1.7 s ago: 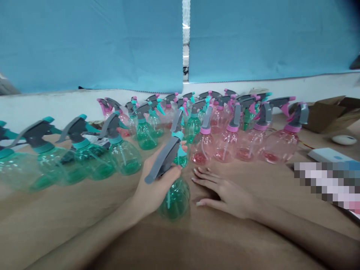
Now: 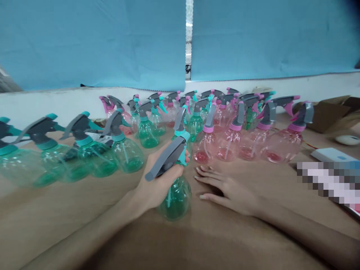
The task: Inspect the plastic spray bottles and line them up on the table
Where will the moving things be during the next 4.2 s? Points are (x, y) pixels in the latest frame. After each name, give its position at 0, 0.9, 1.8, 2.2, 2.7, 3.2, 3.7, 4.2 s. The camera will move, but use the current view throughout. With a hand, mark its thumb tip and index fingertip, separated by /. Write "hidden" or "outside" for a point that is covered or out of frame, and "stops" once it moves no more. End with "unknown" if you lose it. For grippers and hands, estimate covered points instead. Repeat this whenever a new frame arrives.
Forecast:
left hand: (180, 164)/(183, 164) (184, 163)/(190, 155) (182, 162)/(185, 167) (183, 163)/(189, 158) (179, 165)/(184, 162) (179, 163)/(182, 160) (179, 163)/(184, 155) (180, 163)/(184, 156)

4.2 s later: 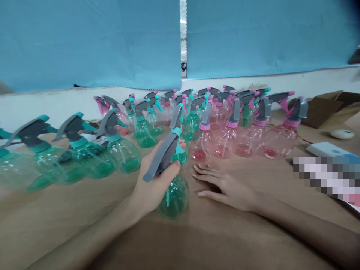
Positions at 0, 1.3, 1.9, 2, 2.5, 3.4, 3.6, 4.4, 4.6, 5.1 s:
left hand: (176, 162)/(180, 155) (174, 163)/(179, 162) (175, 161)/(181, 149) (175, 161)/(182, 148) (176, 162)/(181, 152) (174, 162)/(179, 157) (171, 162)/(175, 163) (175, 163)/(181, 149) (174, 162)/(179, 153) (173, 160)/(171, 137)

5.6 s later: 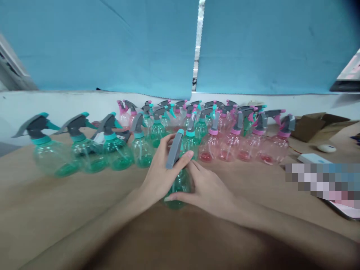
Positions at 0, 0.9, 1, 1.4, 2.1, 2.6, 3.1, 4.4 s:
green spray bottle with grey trigger head: (177, 178) (166, 149) (165, 149) (165, 147) (165, 143) stops
green spray bottle with grey trigger head: (191, 142) (191, 142) (191, 142) (191, 142) (191, 142) (187, 145) (193, 162) (204, 175)
left hand: (189, 153)/(178, 135) (142, 179)/(143, 172) (141, 179)/(142, 172) (142, 180)/(143, 173) (144, 180)/(144, 173) (144, 179)/(144, 172) (172, 172)/(169, 164) (207, 156)/(208, 152)
right hand: (168, 197)/(178, 165) (159, 153)/(171, 143) (159, 152)/(170, 143) (159, 149)/(169, 141) (197, 149)/(199, 142) (181, 144)/(193, 136) (186, 165)/(197, 153) (217, 212)/(203, 176)

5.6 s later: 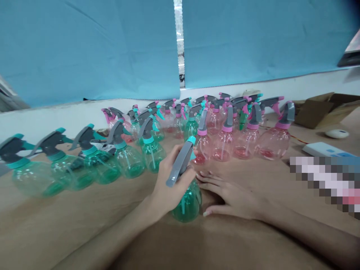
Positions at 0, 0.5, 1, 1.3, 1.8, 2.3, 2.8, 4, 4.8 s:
left hand: (193, 168)/(194, 157) (192, 168)/(192, 163) (192, 169)/(188, 170) (192, 171)/(190, 165) stops

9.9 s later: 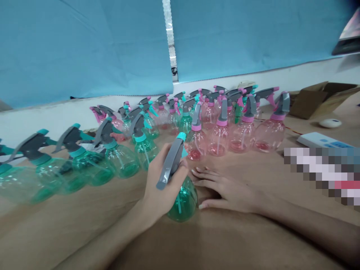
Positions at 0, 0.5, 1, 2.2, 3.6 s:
green spray bottle with grey trigger head: (180, 189) (180, 188) (179, 188) (170, 151) (170, 145)
left hand: (184, 163)/(184, 162) (184, 161)/(185, 148) (188, 164)/(181, 148) (147, 199)/(148, 187) (166, 198)/(170, 190)
right hand: (204, 210)/(191, 181) (204, 211)/(190, 181) (193, 217)/(188, 174) (162, 156)/(177, 143) (192, 149)/(202, 129)

